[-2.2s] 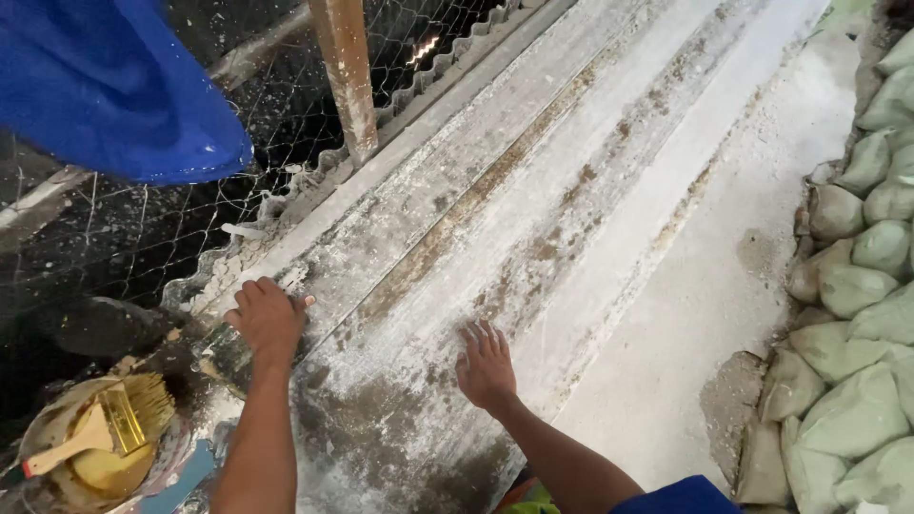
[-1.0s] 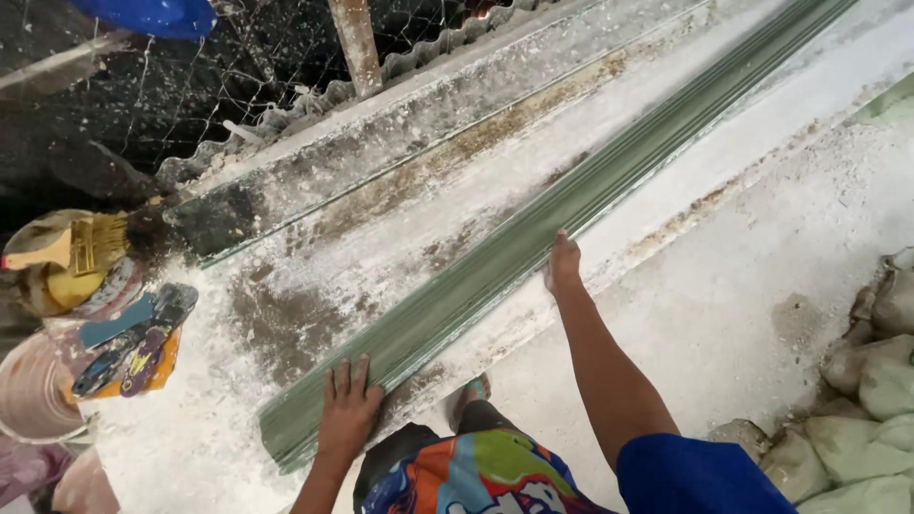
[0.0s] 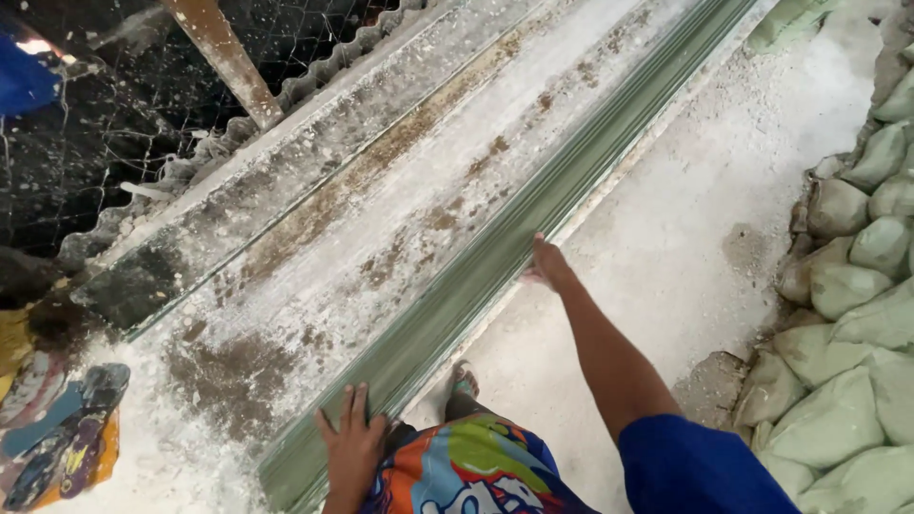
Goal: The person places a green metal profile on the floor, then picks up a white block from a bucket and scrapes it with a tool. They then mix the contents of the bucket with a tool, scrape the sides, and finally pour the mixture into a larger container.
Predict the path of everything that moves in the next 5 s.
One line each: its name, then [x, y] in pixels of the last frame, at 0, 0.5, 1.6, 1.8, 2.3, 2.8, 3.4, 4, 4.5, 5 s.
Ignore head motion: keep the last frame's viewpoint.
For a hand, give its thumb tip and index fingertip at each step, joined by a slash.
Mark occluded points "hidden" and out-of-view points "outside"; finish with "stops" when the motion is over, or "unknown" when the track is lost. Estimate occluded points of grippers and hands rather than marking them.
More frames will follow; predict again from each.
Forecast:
olive green long profile mold: [507, 243] [557, 236] [510, 281] [562, 215] stops
darker green long profile mold: [314, 164] [314, 164] [314, 164] [314, 164] [294, 152] [346, 154] [407, 169] [438, 186] [449, 187] [461, 205]
left hand: [396, 428]/[376, 426] [414, 404]/[402, 403] [239, 496]/[258, 505] [212, 414]/[216, 416] [175, 281]/[146, 265] [205, 272]/[161, 268] [232, 333]/[233, 319] [252, 377]/[236, 364] [284, 360]/[275, 351] [266, 368]/[248, 367]
right hand: [538, 232]/[529, 250] [566, 263]/[570, 272] [406, 302]/[408, 289] [361, 315]/[368, 312] [351, 287]/[374, 242] [360, 276]/[394, 233] [463, 195]/[469, 187] [480, 173]/[473, 181] [491, 178]/[493, 188] [500, 206]/[508, 206]

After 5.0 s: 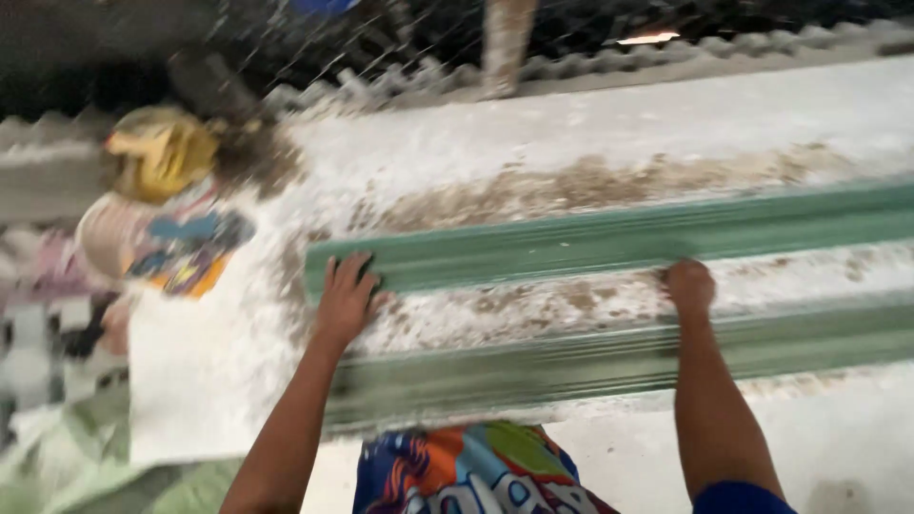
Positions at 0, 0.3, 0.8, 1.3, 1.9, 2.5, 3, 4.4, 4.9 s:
olive green long profile mold: [628, 360] [628, 360] [440, 474] outside outside stops
darker green long profile mold: [628, 236] [574, 244] [531, 233] stops
orange plaster-coated bucket: [111, 236] [111, 236] [111, 236] [111, 236] [111, 236] [111, 236] [61, 238] [64, 409] outside
white block-shaped scoop: hidden hidden hidden hidden hidden [152, 251] [152, 251] [221, 351] [176, 358]
left hand: [388, 293]/[374, 280] [308, 283]/[297, 293] [291, 439]/[284, 445] [283, 465]/[286, 466] [103, 448]/[119, 400] [89, 325]/[104, 325] [120, 276]/[129, 280] [70, 499]/[50, 475] outside
right hand: [675, 274]/[682, 278] [675, 268]/[668, 282] [562, 343]/[561, 339] [438, 461]/[435, 396] [213, 382]/[214, 380] [71, 363]/[59, 344] [55, 362]/[48, 336] [81, 431]/[23, 393] outside

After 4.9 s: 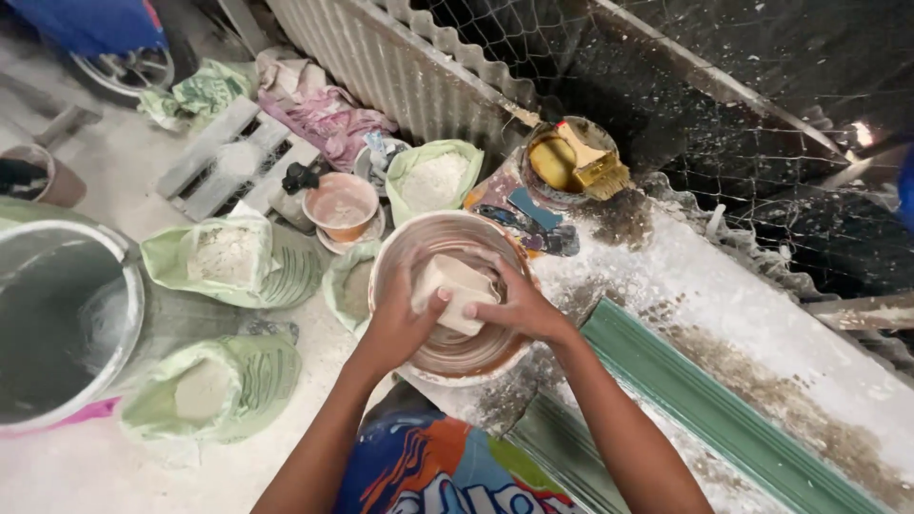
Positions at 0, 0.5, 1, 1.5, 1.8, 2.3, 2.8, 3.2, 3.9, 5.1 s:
white block-shaped scoop: [457, 293] [466, 281] [454, 285] [464, 275] [468, 281] [463, 288] [449, 290] [439, 282] [449, 293] [462, 261]
purple-handled putty knife: [547, 243] [547, 243] [547, 243] [547, 243] [547, 243] [547, 243] [555, 249] [534, 259] [419, 258] [405, 254]
left hand: [447, 289]/[420, 245] [431, 232]/[445, 242] [452, 237]/[430, 238] [463, 284]/[432, 250] [462, 289]/[441, 252] [458, 301]/[448, 268] [441, 262]/[451, 252] [463, 240]/[469, 237] [421, 271]/[425, 242] [386, 306]/[390, 268]
right hand: [466, 314]/[470, 255] [483, 267]/[482, 262] [475, 247]/[459, 252] [486, 279]/[465, 285] [465, 295]/[479, 294] [519, 256]/[513, 252] [526, 269]/[530, 252] [515, 263]/[521, 253] [447, 322]/[462, 287] [447, 282]/[480, 251]

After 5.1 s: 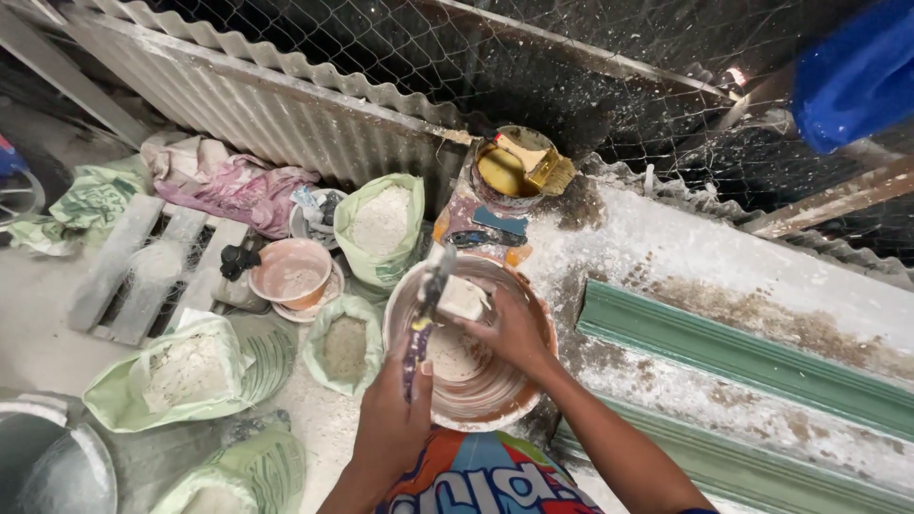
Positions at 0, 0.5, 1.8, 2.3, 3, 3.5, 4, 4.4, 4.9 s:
purple-handled putty knife: [424, 317] [430, 322] [387, 301] [395, 302] [352, 285] [404, 296] [397, 309] [422, 325] [421, 315]
left hand: [427, 374]/[413, 335] [442, 381]/[424, 361] [416, 353]/[405, 335] [396, 349]/[410, 345] [374, 336]/[384, 333] [402, 352]/[416, 372] [392, 380]/[383, 352] [412, 384]/[404, 369] [431, 388]/[411, 357]
right hand: [459, 324]/[476, 283] [463, 322]/[479, 273] [469, 324]/[490, 284] [477, 320]/[497, 279] [495, 276]/[470, 290] [493, 269]/[458, 281] [477, 326]/[465, 273] [473, 298]/[479, 272] [490, 282]/[499, 261]

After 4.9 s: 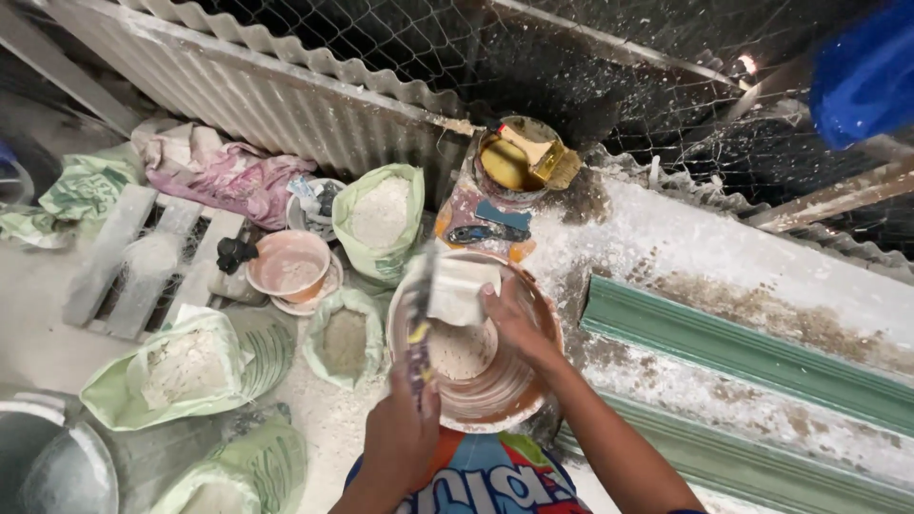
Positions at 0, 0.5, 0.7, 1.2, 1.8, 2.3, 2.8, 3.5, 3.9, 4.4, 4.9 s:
white block-shaped scoop: [463, 291] [464, 277] [467, 271] [485, 242] [494, 229] [493, 233] [500, 256] [500, 279] [576, 234] [548, 278] [548, 278]
purple-handled putty knife: [420, 317] [434, 309] [441, 312] [466, 315] [472, 302] [475, 307] [453, 287] [378, 278] [357, 222] [466, 248] hidden
left hand: [430, 391]/[410, 360] [445, 376]/[429, 363] [431, 380]/[415, 345] [467, 398]/[454, 343] [475, 376]/[461, 322] [476, 383]/[464, 324] [452, 347]/[434, 300] [398, 337]/[377, 297] [352, 256]/[344, 233] [425, 267]/[427, 264] [422, 275]/[427, 273]
right hand: [490, 283]/[498, 260] [491, 277]/[480, 275] [502, 273]/[499, 258] [518, 268]/[509, 249] [513, 259]/[515, 239] [511, 264]/[512, 244] [541, 262]/[528, 247] [534, 260]/[496, 275] [618, 225]/[588, 229] [589, 281]/[569, 311] [541, 330]/[553, 306]

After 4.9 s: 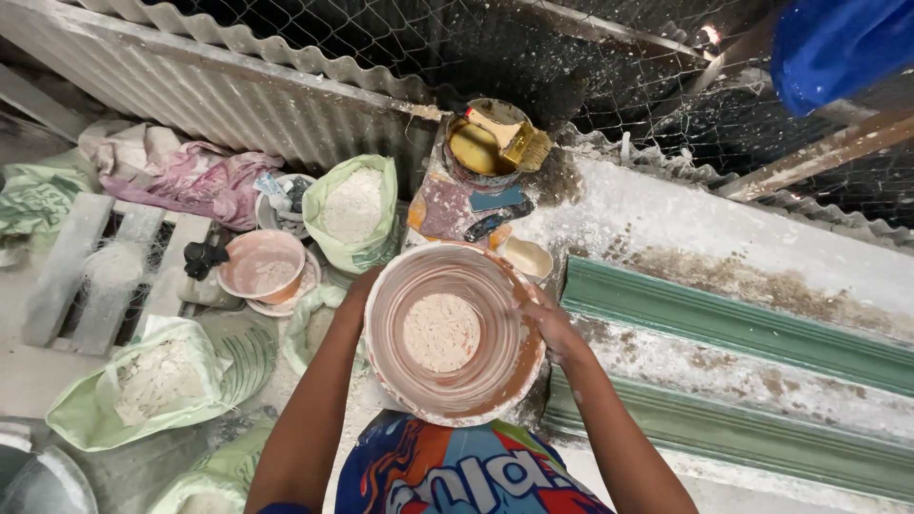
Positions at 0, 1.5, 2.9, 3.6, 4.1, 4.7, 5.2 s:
orange plaster-coated bucket: [456, 333] [442, 331] [418, 327] [444, 330] [431, 346] [463, 339] [461, 352]
left hand: [395, 261]/[400, 259] [377, 328]/[342, 309] [318, 321]/[310, 315] [403, 370]/[390, 322] [349, 373]/[290, 367] [439, 331]/[437, 294] [419, 297]/[411, 293]
right hand: [518, 306]/[529, 282] [500, 276]/[501, 247] [482, 309]/[498, 289] [484, 252]/[476, 226] [471, 286]/[469, 239] [503, 286]/[500, 251] [495, 281]/[484, 274]

